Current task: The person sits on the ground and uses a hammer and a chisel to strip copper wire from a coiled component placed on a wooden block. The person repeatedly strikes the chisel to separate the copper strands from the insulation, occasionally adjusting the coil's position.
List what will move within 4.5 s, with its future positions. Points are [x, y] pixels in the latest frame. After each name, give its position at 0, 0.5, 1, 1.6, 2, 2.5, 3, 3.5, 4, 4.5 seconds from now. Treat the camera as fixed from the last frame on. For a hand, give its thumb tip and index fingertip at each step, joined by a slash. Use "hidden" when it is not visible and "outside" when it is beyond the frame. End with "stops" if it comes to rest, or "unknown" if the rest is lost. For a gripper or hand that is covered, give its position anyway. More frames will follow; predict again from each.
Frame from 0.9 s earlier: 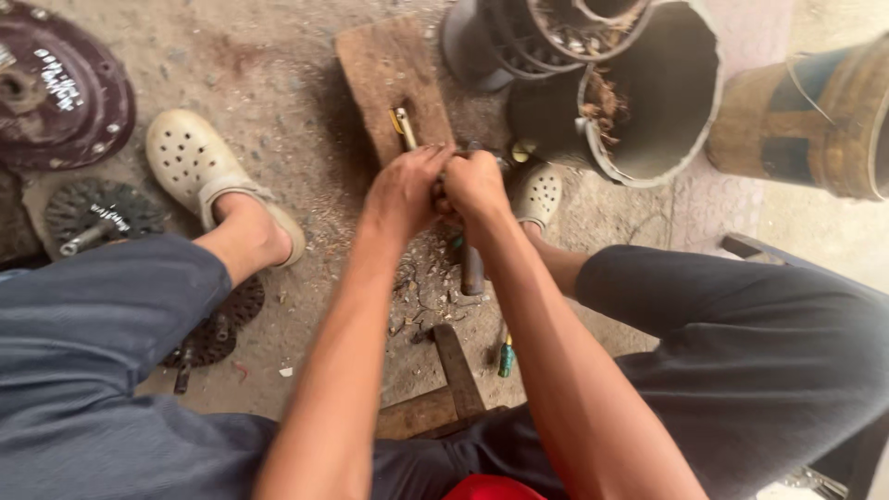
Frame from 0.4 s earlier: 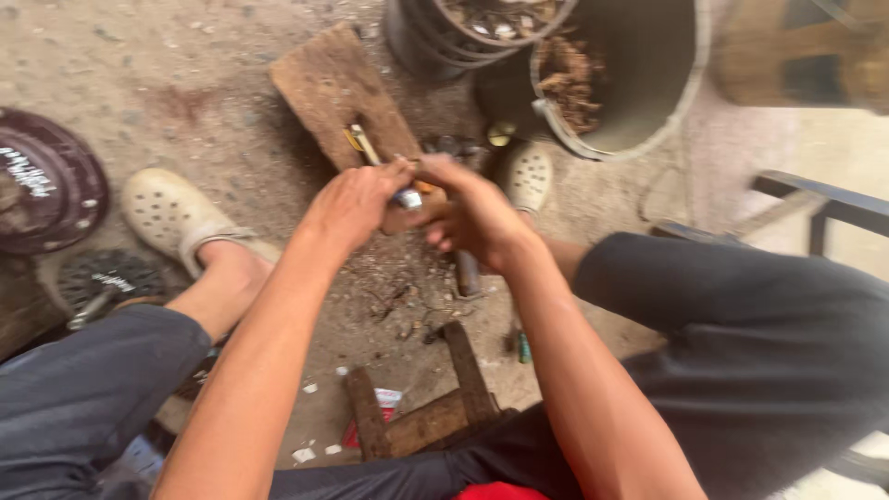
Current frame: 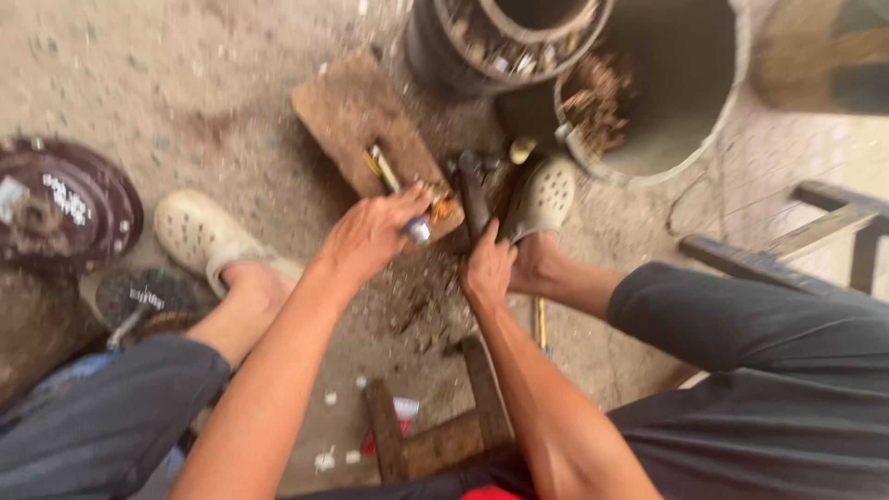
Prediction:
ball-peen hammer with wooden handle: [476, 215] [487, 282] [476, 288] [469, 295] [520, 282] [559, 271] [575, 334] [568, 346] [489, 318] [510, 296]
blue-handled chisel: [417, 228] [414, 206] [421, 219] [417, 228] [428, 218] [422, 199] [372, 189] [415, 220] [421, 207] [428, 196]
left hand: [410, 225]/[433, 191] [416, 220]/[423, 201] [419, 224]/[434, 202] [414, 220]/[432, 190] [423, 244]/[431, 214] [431, 210]/[424, 215] [385, 190]/[385, 180] [419, 209]/[408, 194] [412, 224]/[399, 185] [426, 222]/[405, 188]
right hand: [474, 257]/[504, 221] [480, 352]/[500, 319] [505, 351]/[522, 311] [502, 347]/[523, 293] [519, 348]/[530, 315] [570, 348]/[582, 337] [568, 380]/[566, 369] [559, 393]/[563, 387] [512, 376]/[534, 331] [502, 352]/[518, 302]

